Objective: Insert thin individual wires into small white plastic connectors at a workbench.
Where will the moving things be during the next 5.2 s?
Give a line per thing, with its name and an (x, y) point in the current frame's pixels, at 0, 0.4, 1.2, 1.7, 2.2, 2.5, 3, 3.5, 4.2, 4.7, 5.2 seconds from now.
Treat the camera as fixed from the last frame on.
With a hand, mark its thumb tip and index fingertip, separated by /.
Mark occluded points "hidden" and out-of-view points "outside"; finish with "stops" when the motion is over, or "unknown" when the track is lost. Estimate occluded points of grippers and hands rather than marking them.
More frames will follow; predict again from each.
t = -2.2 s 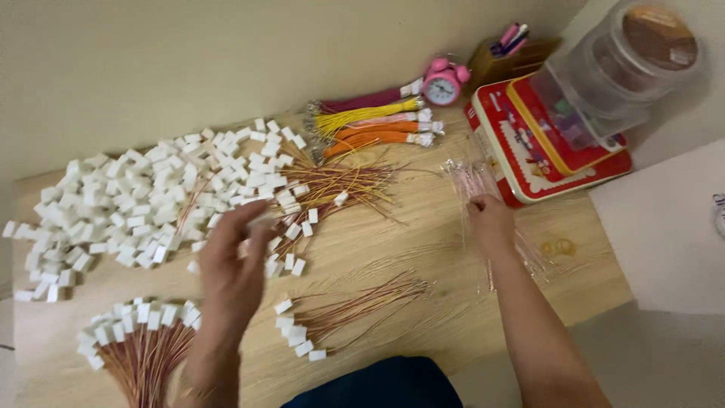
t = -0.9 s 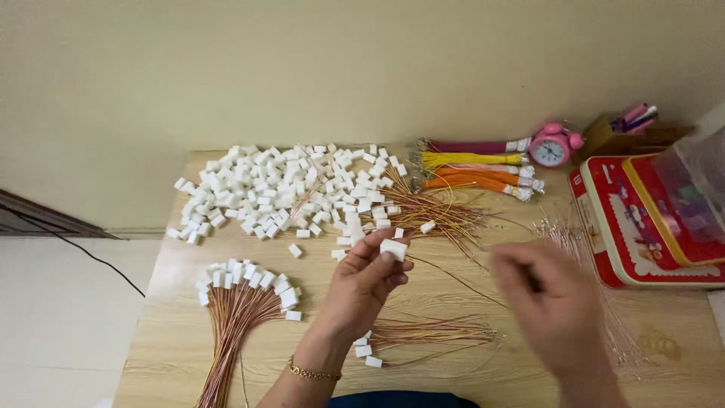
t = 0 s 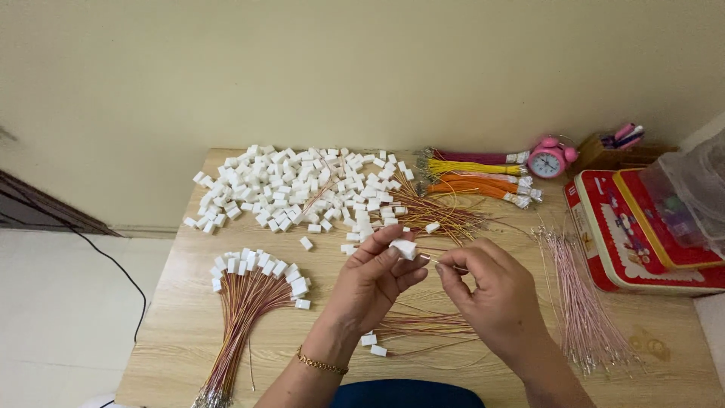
white wired connector: (403, 248) (406, 249) (413, 256) (410, 256) (408, 259) (409, 257) (414, 260) (394, 276) (357, 305) stops
white wired connector: (432, 227) (432, 227) (432, 227) (432, 227) (432, 227) (432, 227) (432, 227) (432, 227) (432, 227) (424, 231) (447, 131)
thin pink wire: (435, 262) (436, 263) (436, 264) (433, 262) (430, 264) (432, 264) (433, 265) (424, 282) (411, 309) hidden hidden
left hand: (393, 250)/(400, 228) (397, 257)/(407, 232) (402, 255)/(413, 240) (402, 255)/(413, 239) (401, 255)/(413, 243) (402, 256)/(414, 241) (407, 258)/(419, 246) (389, 276)/(395, 261) (368, 302)/(369, 290) (429, 244)/(413, 236) (448, 142)/(446, 127)
right hand: (442, 271)/(441, 262) (442, 270)/(444, 264) (439, 270)/(441, 266) (436, 268)/(439, 264) (430, 270)/(434, 271) (436, 273)/(436, 267) (434, 272)/(436, 272) (411, 287)/(427, 265) (450, 316)/(448, 313) (470, 321)/(472, 317) (528, 286)/(528, 282)

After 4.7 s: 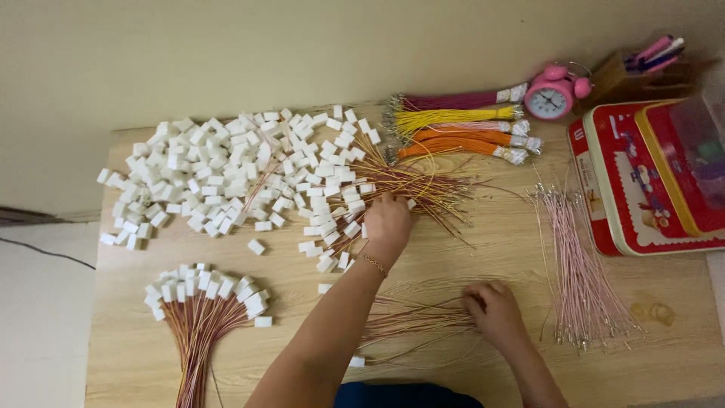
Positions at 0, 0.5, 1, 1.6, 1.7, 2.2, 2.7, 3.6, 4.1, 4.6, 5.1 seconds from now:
white wired connector: (409, 204) (441, 99) (297, 257) (330, 274) (339, 267) (360, 243) (349, 275) (358, 280) (368, 293) (334, 269) (330, 288)
thin pink wire: hidden hidden hidden (578, 189) (604, 168) (436, 278) (402, 277) (406, 276) (403, 283) (383, 255) (382, 291)
left hand: (416, 217)/(397, 207) (435, 112)/(431, 87) (287, 266)/(284, 253) (308, 287)/(317, 263) (322, 279)/(328, 254) (349, 234)/(360, 210) (333, 248)/(356, 235) (342, 250)/(358, 239) (356, 264)/(366, 247) (335, 256)/(339, 236) (347, 307)/(341, 297)
right hand: (465, 301)/(467, 294) (532, 260)/(532, 254) (570, 207)/(571, 206) (589, 192)/(590, 197) (606, 174)/(605, 179) (453, 289)/(453, 271) (418, 292)/(420, 281) (418, 283)/(419, 280) (413, 294)/(415, 291) (399, 270)/(394, 252) (413, 307)/(406, 290)

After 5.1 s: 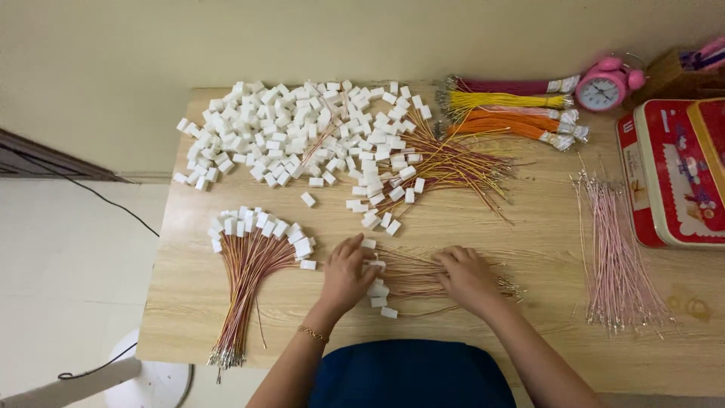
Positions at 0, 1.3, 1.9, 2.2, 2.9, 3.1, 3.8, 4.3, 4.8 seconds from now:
white wired connector: hidden (380, 98) (335, 207) (362, 200) (393, 192) (406, 181) (431, 176) (428, 176) (434, 188)
thin pink wire: hidden hidden hidden hidden outside outside (474, 183) (476, 184) (470, 190)
left hand: (380, 267)/(375, 258) (379, 111)/(374, 86) (320, 199)/(338, 202) (346, 196)/(364, 193) (379, 186)/(394, 182) (392, 173)/(403, 168) (422, 185)/(431, 161) (410, 175)/(421, 159) (421, 187)/(430, 168)
right hand: (442, 276)/(436, 260) (605, 228)/(609, 225) (606, 198)/(607, 203) (601, 204)/(604, 211) outside outside (487, 195)/(488, 186) stops

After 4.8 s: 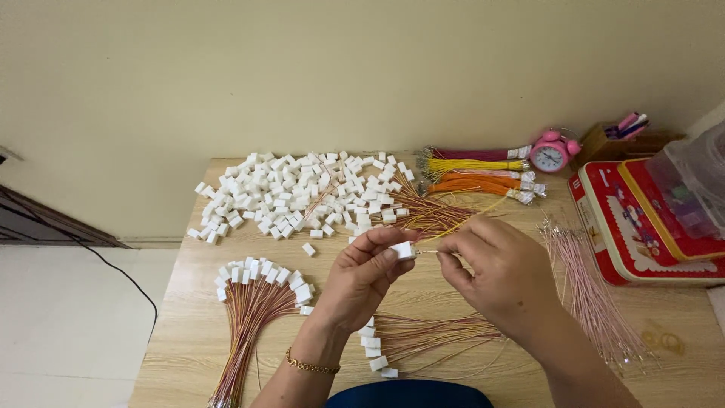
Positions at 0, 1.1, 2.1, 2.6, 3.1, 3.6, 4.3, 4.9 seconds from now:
white wired connector: (402, 252) (386, 259) hidden hidden hidden hidden hidden hidden
white wired connector: hidden hidden hidden (375, 232) (359, 265) (381, 245) (396, 238) (396, 241)
thin pink wire: (432, 252) (415, 259) hidden hidden hidden hidden hidden hidden
left hand: (391, 251)/(398, 235) (378, 264)/(382, 250) (388, 270)/(380, 269) (378, 241)/(373, 225) (353, 272)/(354, 263) (374, 249)/(380, 237) (383, 244)/(388, 231) (384, 242)/(394, 224)
right hand: (448, 252)/(448, 250) (438, 267)/(432, 256) (554, 288)/(557, 286) (564, 259)/(567, 262) (564, 259)/(573, 266) (632, 231)/(636, 229) (443, 260)/(445, 252) (442, 258)/(444, 255)

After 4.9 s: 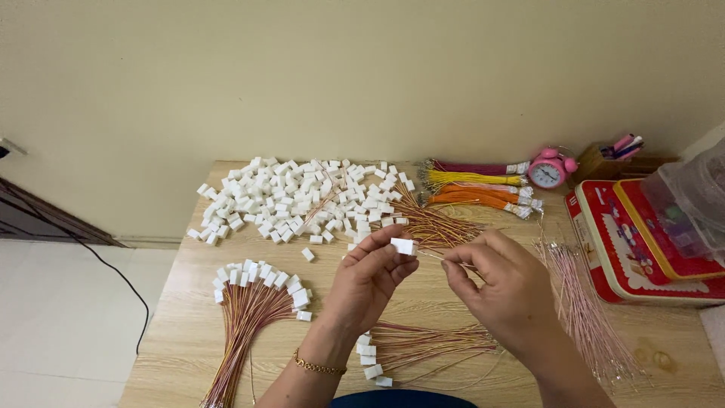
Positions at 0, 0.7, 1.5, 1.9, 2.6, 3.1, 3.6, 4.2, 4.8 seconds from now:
white wired connector: (402, 246) (410, 253) (386, 254) (360, 332) hidden hidden hidden hidden hidden
white wired connector: hidden hidden hidden hidden (382, 296) (377, 288) (395, 282) (384, 264) (387, 260)
thin pink wire: (438, 257) (438, 260) (423, 261) (407, 337) hidden hidden hidden hidden hidden
thin pink wire: hidden hidden hidden hidden hidden (548, 228) (565, 217) (544, 240) (413, 274)
left hand: (390, 247)/(400, 229) (397, 254)/(404, 237) (379, 263)/(382, 246) (361, 333)/(363, 324) (385, 300)/(378, 290) (378, 303)/(373, 286) (398, 288)/(393, 278) (389, 268)/(382, 261) (377, 257)/(385, 248)
right hand: (451, 265)/(453, 262) (444, 265)/(447, 261) (448, 278)/(445, 271) (439, 347)/(437, 345) (557, 279)/(560, 279) (541, 230)/(548, 237) (588, 204)/(591, 205) (547, 256)/(550, 246) (422, 284)/(423, 276)

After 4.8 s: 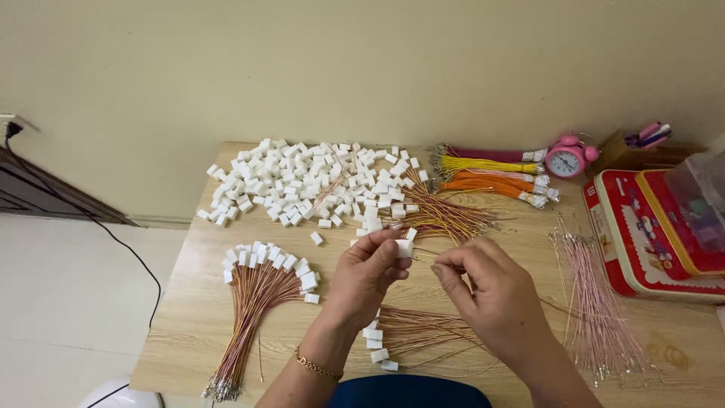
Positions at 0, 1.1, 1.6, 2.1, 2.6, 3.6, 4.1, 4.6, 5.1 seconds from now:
white wired connector: (401, 248) (415, 248) (429, 255) (426, 258) (397, 297) (396, 281) stops
white wired connector: hidden hidden hidden hidden hidden hidden hidden (414, 155) (433, 206)
thin pink wire: (431, 264) (447, 260) (451, 262) (458, 262) (447, 305) (447, 317) stops
thin pink wire: hidden hidden hidden hidden hidden hidden (623, 278) (572, 262) (477, 232)
left hand: (391, 244)/(399, 236) (401, 246)/(409, 232) (414, 254)/(421, 241) (403, 257)/(412, 245) (385, 303)/(386, 299) (396, 229)/(395, 218) (417, 245)/(404, 232) (418, 165)/(410, 152) (415, 197)/(435, 198)
right hand: (440, 274)/(441, 266) (456, 270)/(460, 270) (453, 266)/(458, 267) (440, 266)/(448, 238) (494, 312)/(499, 319) unknown

